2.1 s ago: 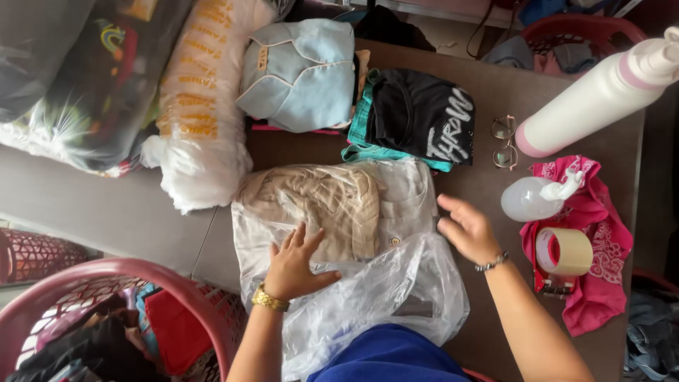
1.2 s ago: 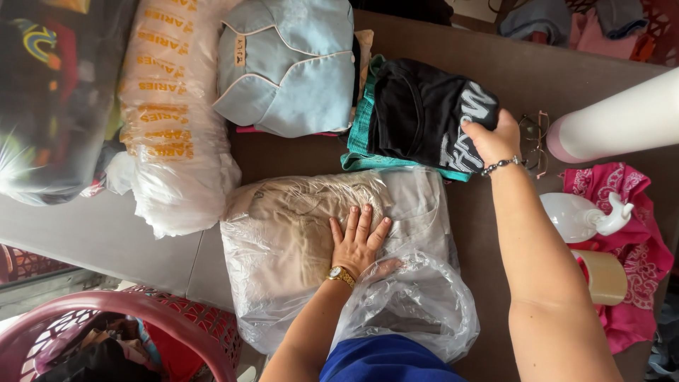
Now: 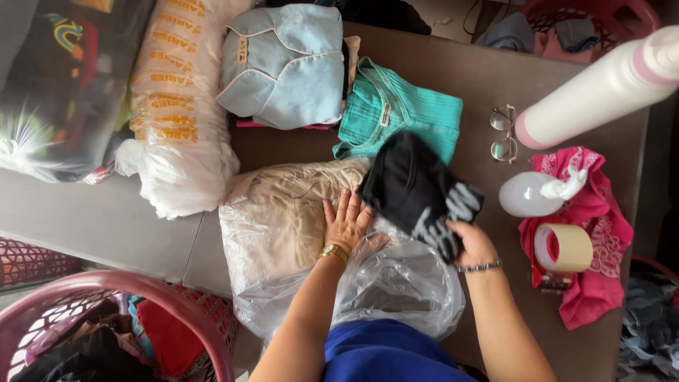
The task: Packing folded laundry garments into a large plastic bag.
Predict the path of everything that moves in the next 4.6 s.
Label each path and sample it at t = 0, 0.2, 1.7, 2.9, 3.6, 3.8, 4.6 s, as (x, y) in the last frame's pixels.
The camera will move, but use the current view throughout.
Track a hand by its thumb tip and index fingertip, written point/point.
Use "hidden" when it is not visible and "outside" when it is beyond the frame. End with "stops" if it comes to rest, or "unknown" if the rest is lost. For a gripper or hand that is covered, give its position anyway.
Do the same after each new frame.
black garment with white lettering: (420, 194) (431, 248) (416, 214) (377, 355) (319, 361) (319, 324) outside
large clear plastic bag: (337, 253) (331, 247) (351, 246) (330, 261) (294, 309) (282, 319) (279, 312)
left hand: (373, 232)/(370, 203) (370, 242)/(372, 200) (324, 229)/(297, 186) (282, 296)/(292, 291) outside/(279, 379) outside (245, 366)/(232, 349)
right hand: (438, 213)/(450, 207) (453, 268)/(468, 248) (422, 240)/(419, 203) (412, 338)/(410, 321) (371, 312)/(394, 306) (358, 320)/(366, 301) (333, 332)/(355, 303)

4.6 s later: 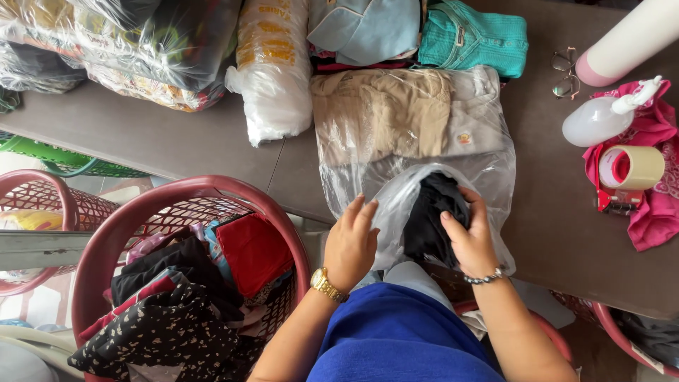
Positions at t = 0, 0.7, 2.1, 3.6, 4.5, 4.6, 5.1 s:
black garment with white lettering: (435, 218) (392, 198) (393, 190) (370, 190) (363, 137) (365, 136) (368, 155)
large clear plastic bag: (414, 168) (413, 169) (416, 156) (423, 142) (420, 125) (423, 128) (420, 147)
left hand: (375, 227)/(374, 198) (381, 241)/(393, 241) (379, 222)/(374, 185) (416, 246)/(415, 241) (411, 241)/(418, 237) (408, 244)/(415, 236) (406, 263)/(416, 263)
right hand: (444, 211)/(461, 188) (409, 198)/(402, 195) (410, 176)/(412, 160) (385, 162)/(384, 161) (348, 179)/(345, 134) (349, 172)/(361, 134) (372, 171)/(401, 158)

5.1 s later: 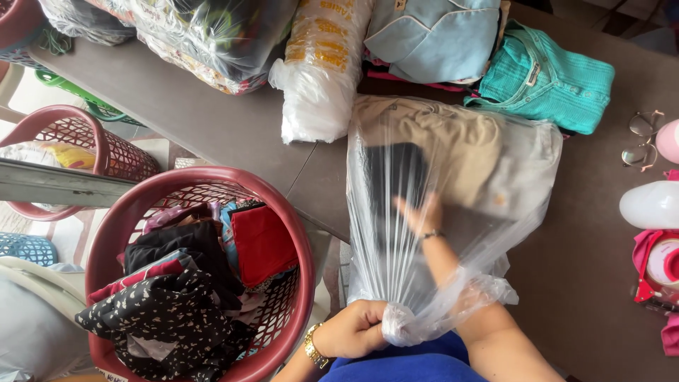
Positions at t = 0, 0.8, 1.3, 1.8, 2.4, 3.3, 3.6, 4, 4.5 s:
black garment with white lettering: (395, 180) (395, 173) (397, 150) (373, 160) stops
teal ribbed top: (546, 80) (546, 80) (546, 80) (546, 80) (546, 80) (531, 88) (541, 82) (549, 90) (555, 172)
large clear plastic bag: (446, 210) (445, 202) (445, 198) (443, 204) (429, 212) (419, 206) (421, 207) (422, 204) (413, 206)
left hand: (396, 331)/(406, 335) (395, 327)/(400, 335) (395, 313)/(403, 318) (376, 284)/(392, 279) (415, 253)/(404, 234) (395, 248)/(396, 234) (398, 249)/(393, 232) (397, 246)/(395, 233) (401, 240)/(399, 229)
right hand: (394, 200)/(429, 191) (408, 172)/(399, 181) (380, 184)/(392, 151) (365, 220)/(369, 192) (468, 268)/(446, 237) (584, 102)/(610, 102) (579, 93)/(589, 93) (596, 118)/(582, 114) (554, 217)/(610, 191)

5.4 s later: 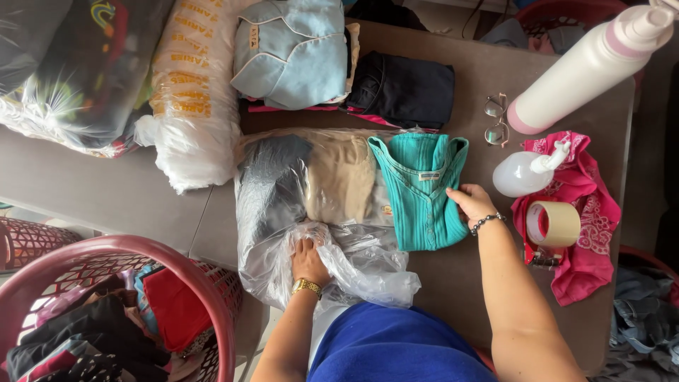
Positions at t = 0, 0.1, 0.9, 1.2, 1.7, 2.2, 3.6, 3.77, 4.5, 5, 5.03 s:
teal ribbed top: (422, 191) (422, 191) (395, 188) (404, 259) (374, 279) (317, 262) (333, 212) (333, 209) (335, 211) (339, 206) (341, 205)
large clear plastic bag: (327, 221) (326, 220) (329, 220) (330, 226) (319, 238) (301, 283) (315, 247) (318, 244) (313, 246) stops
left hand: (320, 257)/(320, 244) (320, 257)/(320, 244) (325, 258)/(321, 248) (320, 245)/(315, 237) (308, 274)/(298, 279) outside (340, 363)/(328, 368) (340, 357)/(332, 363) (340, 355)/(326, 355) stops
right hand: (445, 190)/(455, 190) (435, 190)/(455, 185) (399, 216)/(404, 181) (417, 275)/(413, 239) (387, 273)/(410, 249) (340, 274)/(352, 246) (333, 189)/(342, 181) (322, 185)/(333, 175) (365, 187)/(376, 171) (298, 186)/(312, 180) (309, 182)/(323, 179)

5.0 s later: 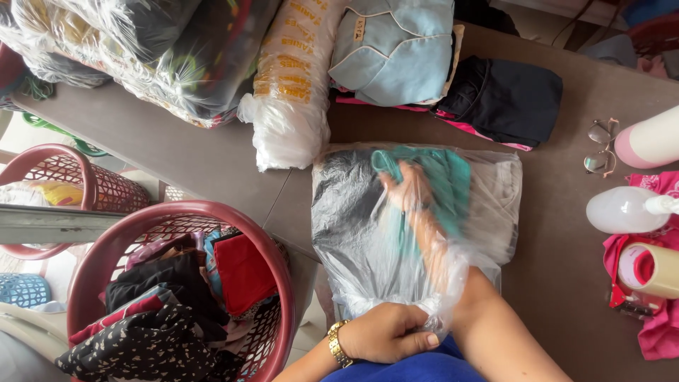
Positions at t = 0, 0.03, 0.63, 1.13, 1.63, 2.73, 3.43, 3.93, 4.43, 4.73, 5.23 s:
translucent spray bottle: (626, 210) (626, 210) (626, 210) (626, 210) (626, 210) (626, 210) (626, 210) (619, 217) (563, 245) (551, 279) (509, 275)
left hand: (432, 343)/(414, 343) (431, 341)/(413, 341) (431, 336)/(420, 339) (437, 345)/(416, 341) (431, 356)/(415, 356) (427, 331)/(432, 337) (442, 335)/(434, 284) (447, 278)/(457, 292) (438, 227)/(465, 214) (466, 268)/(485, 281) (461, 364)/(461, 366)
right hand: (380, 172)/(392, 169) (390, 170)/(402, 170) (408, 188)/(416, 169) (386, 227)/(408, 189) (377, 234)/(378, 208) (445, 292)/(419, 283) (610, 264)/(652, 248) (629, 208)/outside (568, 238)/(602, 216) (572, 272)/(608, 265) (438, 316)/(445, 293)

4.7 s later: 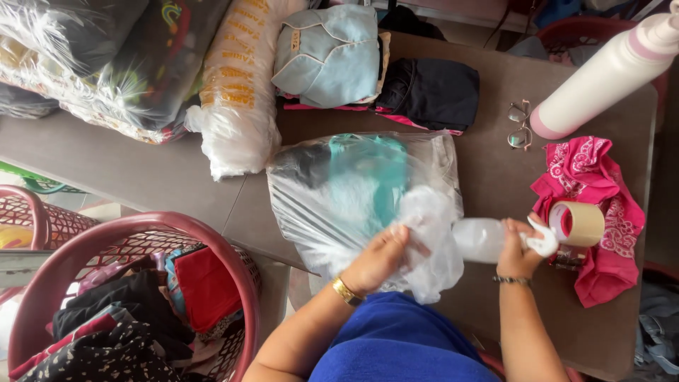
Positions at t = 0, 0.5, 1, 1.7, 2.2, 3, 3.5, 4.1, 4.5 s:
large clear plastic bag: (369, 212) (373, 211) (375, 213) (370, 211) (364, 224) (347, 233) stops
translucent spray bottle: (492, 240) (453, 242) (413, 245) (351, 293) (468, 215) (460, 157) (472, 152) (466, 152) (471, 159)
dark navy folded garment: (429, 92) (429, 92) (429, 92) (429, 92) (429, 92) (429, 92) (422, 95) (419, 79) (420, 101)
left hand: (402, 226)/(422, 237) (398, 302)/(400, 307) (373, 323)/(386, 314) (337, 229)/(342, 228) (344, 293)/(339, 286) (251, 122)/(241, 102) (454, 120)/(457, 101) (409, 80)/(411, 78) (457, 129)/(454, 110)
right hand: (505, 227)/(533, 216) (398, 290)/(402, 268) (398, 239)/(413, 226) (336, 307)/(331, 278) (470, 194)/(480, 183) (436, 140)/(446, 131) (460, 131)/(478, 120) (445, 130)/(459, 126) (463, 141)/(482, 128)

